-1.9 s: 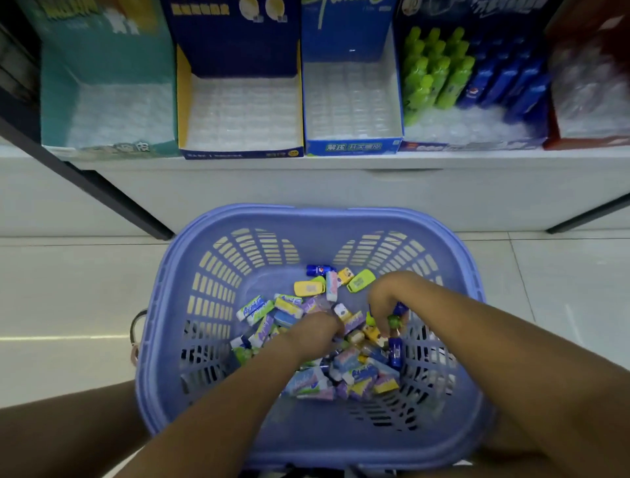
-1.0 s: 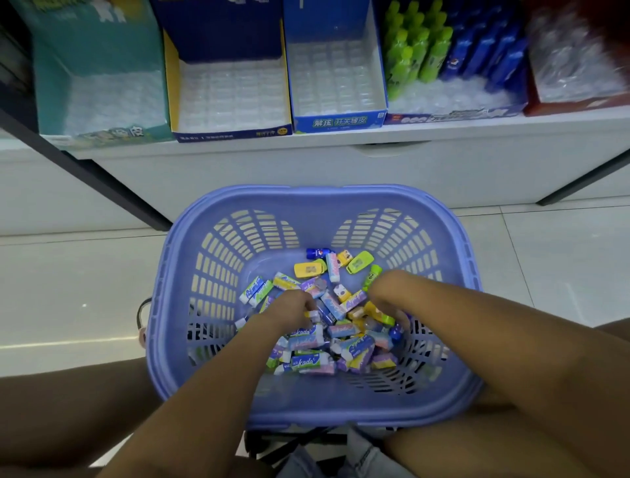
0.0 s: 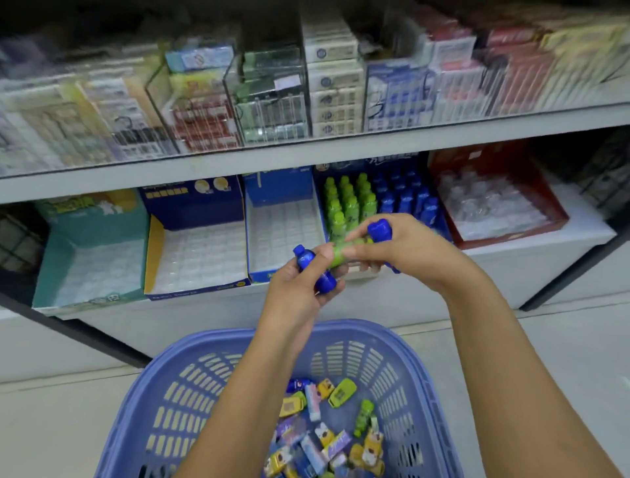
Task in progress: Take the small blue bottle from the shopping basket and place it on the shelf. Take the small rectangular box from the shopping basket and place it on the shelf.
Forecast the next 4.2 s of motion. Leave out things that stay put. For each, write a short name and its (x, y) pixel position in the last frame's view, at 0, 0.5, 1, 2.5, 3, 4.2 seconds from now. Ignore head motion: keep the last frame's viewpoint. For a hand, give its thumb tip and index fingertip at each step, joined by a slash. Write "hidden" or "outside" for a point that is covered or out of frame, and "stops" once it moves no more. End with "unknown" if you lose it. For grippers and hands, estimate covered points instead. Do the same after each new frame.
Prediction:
small blue bottle: (314, 269) (318, 271) (319, 268) (347, 238) (403, 211) hidden
small blue bottle: (381, 235) (380, 207) (375, 211) hidden hidden hidden
small green bottle: (343, 252) (356, 224) stops
left hand: (328, 248)/(336, 246) (329, 251)/(335, 254) (336, 254)/(341, 254) (362, 246)/(347, 227) (379, 287)/(367, 244) (259, 464)/(263, 470)
right hand: (342, 251)/(346, 247) (353, 217)/(358, 199) (349, 219)/(357, 203) (366, 205)/(377, 201) (395, 219)/(396, 204) (361, 415)/(360, 418)

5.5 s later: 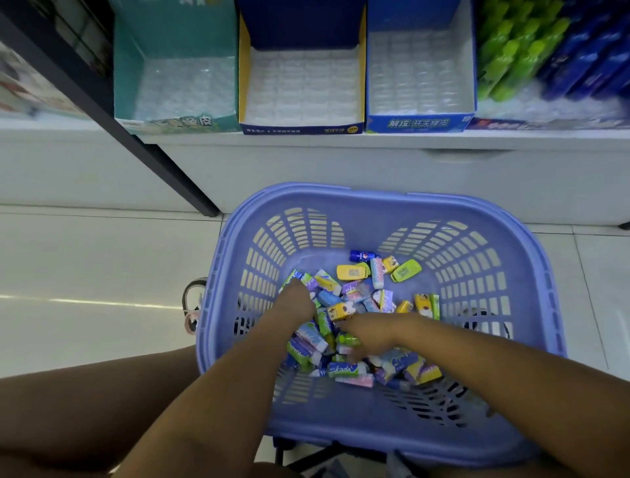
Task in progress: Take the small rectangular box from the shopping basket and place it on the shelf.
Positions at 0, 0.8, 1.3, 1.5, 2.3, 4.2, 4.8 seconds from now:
small green bottle: (348, 341) (539, 100) (562, 59) (555, 67) (550, 63) stops
pink and light blue eraser box: hidden (428, 214) (449, 190) (446, 184) (403, 140) (423, 9) outside
purple and yellow eraser box: hidden hidden hidden hidden (352, 116) (370, 113) (395, 111)
purple and yellow eraser box: hidden (396, 210) (422, 189) (423, 173) (389, 155) (381, 146) (390, 144)
blue and green Kada eraser box: hidden (439, 201) (460, 178) (460, 167) hidden (400, 159) (411, 151)
left hand: (311, 300)/(293, 279) (424, 186)/(440, 191) (449, 158)/(469, 162) (457, 148)/(472, 154) (396, 103)/(420, 102) (409, 120)/(417, 125) (423, 140)/(431, 138)
right hand: (344, 358)/(339, 327) (480, 94)/(498, 127) (547, 67)/(552, 35) (542, 77)/(552, 40) (407, 151)/(393, 117) outside (394, 110)/(388, 100)

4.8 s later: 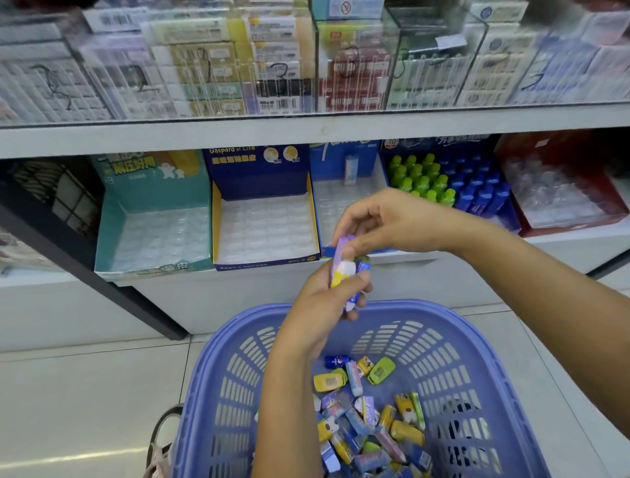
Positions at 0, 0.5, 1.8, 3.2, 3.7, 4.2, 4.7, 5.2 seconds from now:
purple and yellow eraser box: (342, 250) (359, 205) (366, 171) (363, 172) (363, 172) hidden hidden hidden
purple and yellow eraser box: (343, 275) (308, 239) (331, 232) (367, 160) (368, 168) (368, 175) stops
blue and green Kada eraser box: (359, 279) (331, 242) (342, 222) (330, 226) (333, 229) (340, 229) (350, 173) (337, 173)
left hand: (367, 271)/(372, 268) (328, 212)/(345, 226) (355, 222)/(358, 219) (345, 219)/(351, 228) (347, 227)/(353, 230) (352, 230)/(350, 217) (362, 237)/(346, 208) (364, 257)/(360, 225)
right hand: (341, 253)/(334, 245) (373, 214)/(366, 196) (368, 162)/(370, 159) (375, 153)/(375, 156) unknown

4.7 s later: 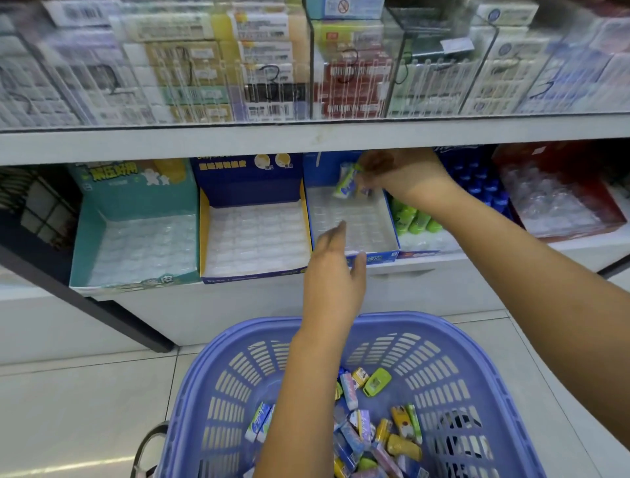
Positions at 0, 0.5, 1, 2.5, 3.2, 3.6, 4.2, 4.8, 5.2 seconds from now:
blue and green Kada eraser box: (345, 180) (331, 179) stops
pink and light blue eraser box: hidden hidden hidden (361, 384) (400, 213) (348, 176) (346, 182) stops
purple and yellow eraser box: hidden hidden hidden hidden (348, 271) (335, 256) (329, 254) (325, 249) (361, 189)
pink and light blue eraser box: hidden hidden hidden (321, 393) (330, 278) (319, 265) (315, 266) (310, 261) (332, 264)
purple and yellow eraser box: hidden hidden hidden hidden (317, 260) (304, 250) (297, 250) (296, 244) (313, 251)
left hand: (358, 248)/(341, 217) (360, 269)/(356, 234) (338, 320)/(344, 320) (327, 387)/(322, 399) (333, 266)/(349, 266) (321, 252)/(334, 253) (317, 253)/(327, 252) (313, 248)/(329, 246) (335, 253)/(340, 256)
right hand: (353, 178)/(360, 175) (333, 166)/(330, 163) (347, 295)/(354, 291) (353, 385)/(351, 383) (396, 199)/(380, 209) (353, 164)/(354, 166) (344, 173)/(347, 167) (342, 246)/(320, 223) (371, 182)/(371, 171)

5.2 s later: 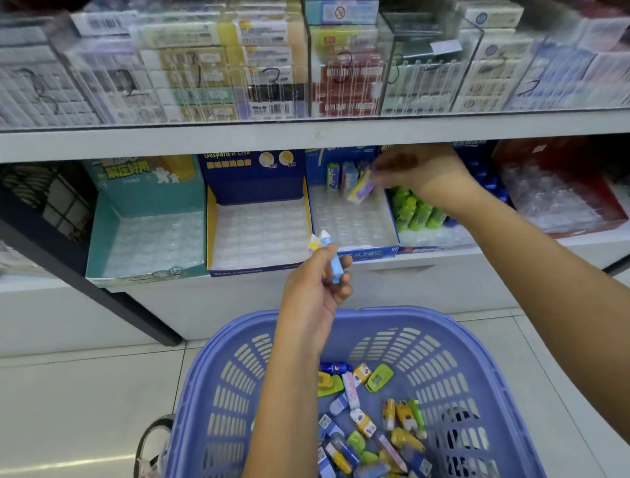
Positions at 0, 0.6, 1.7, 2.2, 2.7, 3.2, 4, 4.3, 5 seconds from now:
pink and light blue eraser box: (332, 257) (336, 245) (351, 160) (351, 186) stops
purple and yellow eraser box: (314, 244) (318, 246) (308, 238) (312, 241) (320, 237) (338, 228) (369, 185) (370, 189) (369, 193)
left hand: (335, 247)/(340, 250) (333, 252)/(341, 242) (322, 244)/(326, 232) (325, 246)/(330, 237) (329, 247)/(333, 233) (358, 240)/(345, 231) (383, 273)/(364, 229) (383, 274)/(364, 229) (356, 363)/(354, 367)
right hand: (370, 179)/(371, 169) (358, 173)/(363, 169) (350, 159)/(352, 158) (357, 183)/(352, 175) (348, 182)/(353, 175) (343, 237)/(337, 231) (373, 170)/(365, 169) (372, 183)/(363, 178) (384, 378)/(402, 379)

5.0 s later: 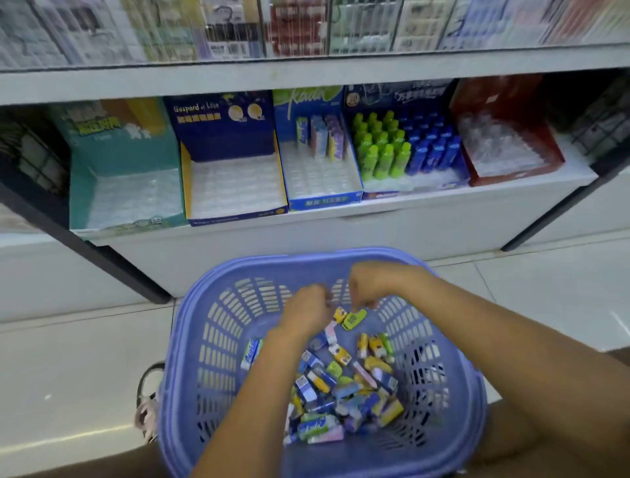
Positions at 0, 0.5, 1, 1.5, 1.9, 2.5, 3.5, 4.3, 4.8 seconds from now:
yellow cartoon eraser box: hidden hidden hidden (366, 343) (362, 326) (339, 210) (199, 158) stops
blue and green Kada eraser box: hidden hidden hidden hidden (317, 316) (263, 224) (174, 216) (241, 204) (263, 198)
purple and yellow eraser box: hidden hidden hidden hidden (331, 342) (293, 241) (212, 230) (269, 223) (293, 217)
pink and light blue eraser box: hidden hidden hidden hidden (348, 321) (294, 220) (196, 206) (269, 194) (341, 131)
left hand: (329, 301)/(328, 305) (333, 385)/(320, 369) (364, 412)/(347, 385) (371, 412)/(349, 388) (346, 335)/(345, 338) (307, 225)/(310, 222) (209, 209)/(212, 210) (268, 214)/(276, 204) (291, 207)/(298, 202)
right hand: (353, 310)/(368, 308) (362, 385)/(356, 357) (362, 375)/(370, 377) (375, 360)/(383, 348) (346, 326)/(352, 326) (327, 197)/(322, 193) (197, 152)/(199, 146) (270, 193)/(261, 197) (324, 122)/(339, 129)

